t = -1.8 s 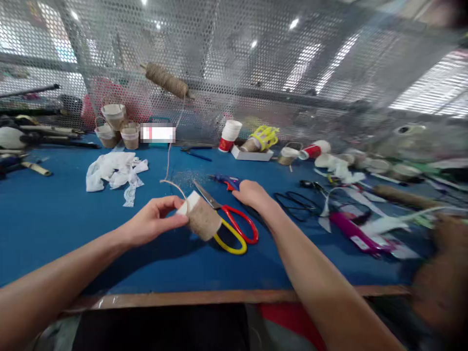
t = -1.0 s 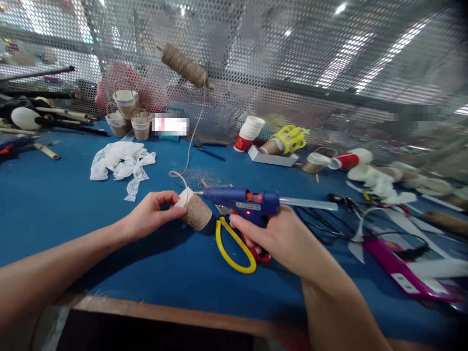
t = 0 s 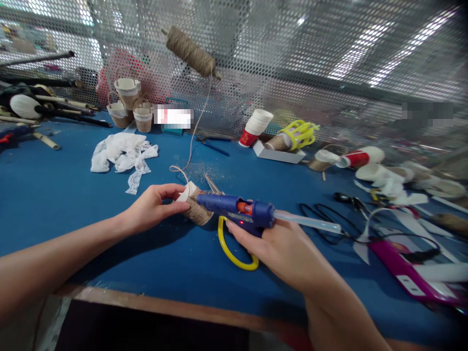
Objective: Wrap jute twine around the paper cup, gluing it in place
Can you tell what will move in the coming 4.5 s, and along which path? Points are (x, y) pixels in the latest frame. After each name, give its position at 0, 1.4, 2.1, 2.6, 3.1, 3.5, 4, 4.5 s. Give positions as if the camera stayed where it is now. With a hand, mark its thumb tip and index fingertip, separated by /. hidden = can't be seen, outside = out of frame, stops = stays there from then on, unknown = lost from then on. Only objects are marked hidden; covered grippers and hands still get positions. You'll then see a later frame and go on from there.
blue hot glue gun: (242, 211) (247, 208) (249, 206) (241, 212) (248, 208) (251, 199) stops
right hand: (232, 217)/(232, 228) (235, 217)/(239, 228) (235, 216)/(241, 228) (234, 221)/(230, 230) (235, 217)/(239, 226) (232, 213)/(258, 238) (235, 209)/(258, 232) (234, 212)/(249, 228)

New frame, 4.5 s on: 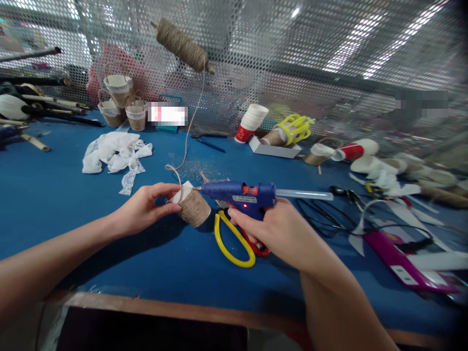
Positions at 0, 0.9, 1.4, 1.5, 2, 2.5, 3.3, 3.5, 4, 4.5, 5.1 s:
blue hot glue gun: (244, 196) (244, 199) (245, 201) (242, 205) (234, 210) (243, 194) (243, 200) (238, 206) (240, 205) (245, 185) (257, 173)
right hand: (229, 209)/(244, 225) (228, 210)/(244, 228) (229, 212)/(247, 232) (228, 215)/(241, 232) (229, 219)/(234, 234) (231, 207)/(249, 225) (228, 212)/(241, 228) (228, 218)/(235, 232) (228, 216)/(238, 231) (229, 199)/(252, 223) (249, 179)/(250, 178)

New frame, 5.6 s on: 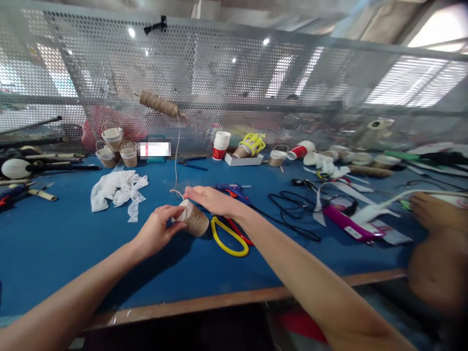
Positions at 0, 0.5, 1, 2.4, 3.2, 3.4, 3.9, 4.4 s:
twine-wrapped paper cup: (193, 218) (195, 221) (196, 226) (199, 220) (205, 211) (203, 212) stops
jute twine strand: (175, 188) (185, 179) (190, 184) (189, 182) (191, 180) stops
left hand: (184, 223)/(188, 213) (188, 223)/(190, 215) (187, 225)/(192, 217) (188, 227)/(190, 209) (178, 211)/(170, 215) stops
right hand: (184, 191)/(184, 204) (195, 197)/(198, 200) (201, 201)/(203, 204) (204, 196)/(207, 204) (206, 190)/(207, 197) (206, 190)/(207, 199) (206, 191)/(209, 199) (206, 194)/(209, 201)

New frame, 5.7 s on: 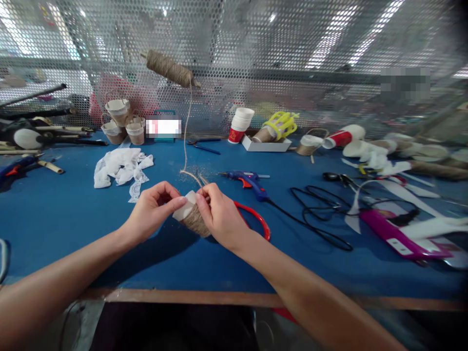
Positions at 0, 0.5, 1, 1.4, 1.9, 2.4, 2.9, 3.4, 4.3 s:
twine-wrapped paper cup: (192, 214) (189, 213) (195, 205) (197, 205) (196, 204) (194, 202) stops
blue hot glue gun: (249, 179) (249, 179) (249, 179) (247, 179) (251, 165) (237, 189) (231, 198) (227, 204) (227, 204)
left hand: (185, 199)/(176, 203) (193, 213)/(186, 217) (187, 208)/(182, 213) (185, 210)/(184, 215) (186, 208)/(186, 214) (184, 205)/(182, 210) (185, 204)/(185, 209) (185, 202)/(193, 197) (184, 204)/(191, 193)
right hand: (198, 196)/(200, 200) (192, 201)/(194, 206) (234, 166)/(239, 168) (246, 188)/(252, 192) (237, 179)/(239, 181) (223, 202)/(241, 217) (222, 205)/(223, 213) (220, 211)/(227, 216) (222, 211)/(227, 216)

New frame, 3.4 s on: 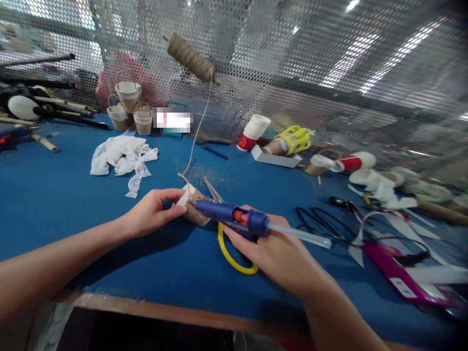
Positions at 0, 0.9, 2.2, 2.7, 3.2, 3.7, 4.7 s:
blue hot glue gun: (236, 217) (237, 218) (248, 208) (248, 208) (248, 207) (248, 201) (236, 217)
left hand: (189, 207)/(197, 201) (187, 208)/(195, 197) (186, 209)/(193, 194) stops
right hand: (227, 223)/(234, 231) (230, 224)/(234, 231) (238, 215)/(239, 227) (237, 216)/(242, 228) (234, 215)/(243, 228) (236, 212)/(254, 231) (230, 225)/(230, 234)

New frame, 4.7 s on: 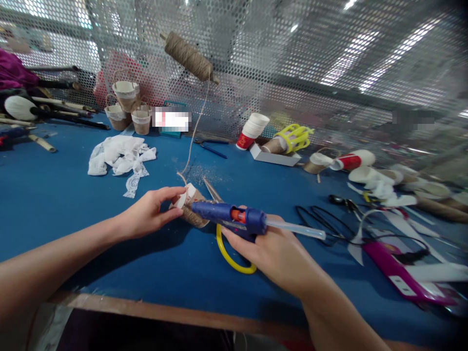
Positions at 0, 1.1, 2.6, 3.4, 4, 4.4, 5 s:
twine-wrapped paper cup: (193, 207) (195, 206) (197, 208) (198, 208) (203, 216) (207, 223) (208, 222)
blue hot glue gun: (233, 216) (242, 201) (253, 189) stops
jute twine strand: (183, 172) (183, 172) (183, 172) (203, 162) (204, 166) (209, 167) (205, 170)
left hand: (183, 209)/(190, 192) (183, 208)/(188, 190) (181, 210)/(191, 195) (184, 212)/(191, 206) (186, 220)/(194, 217) (188, 224)/(196, 222) (189, 229)/(195, 217)
right hand: (228, 224)/(228, 233) (232, 210)/(237, 219) (208, 178)/(205, 194) (209, 188)/(212, 193) (208, 192)/(212, 198) (211, 191)/(212, 197) (210, 188)/(209, 198)

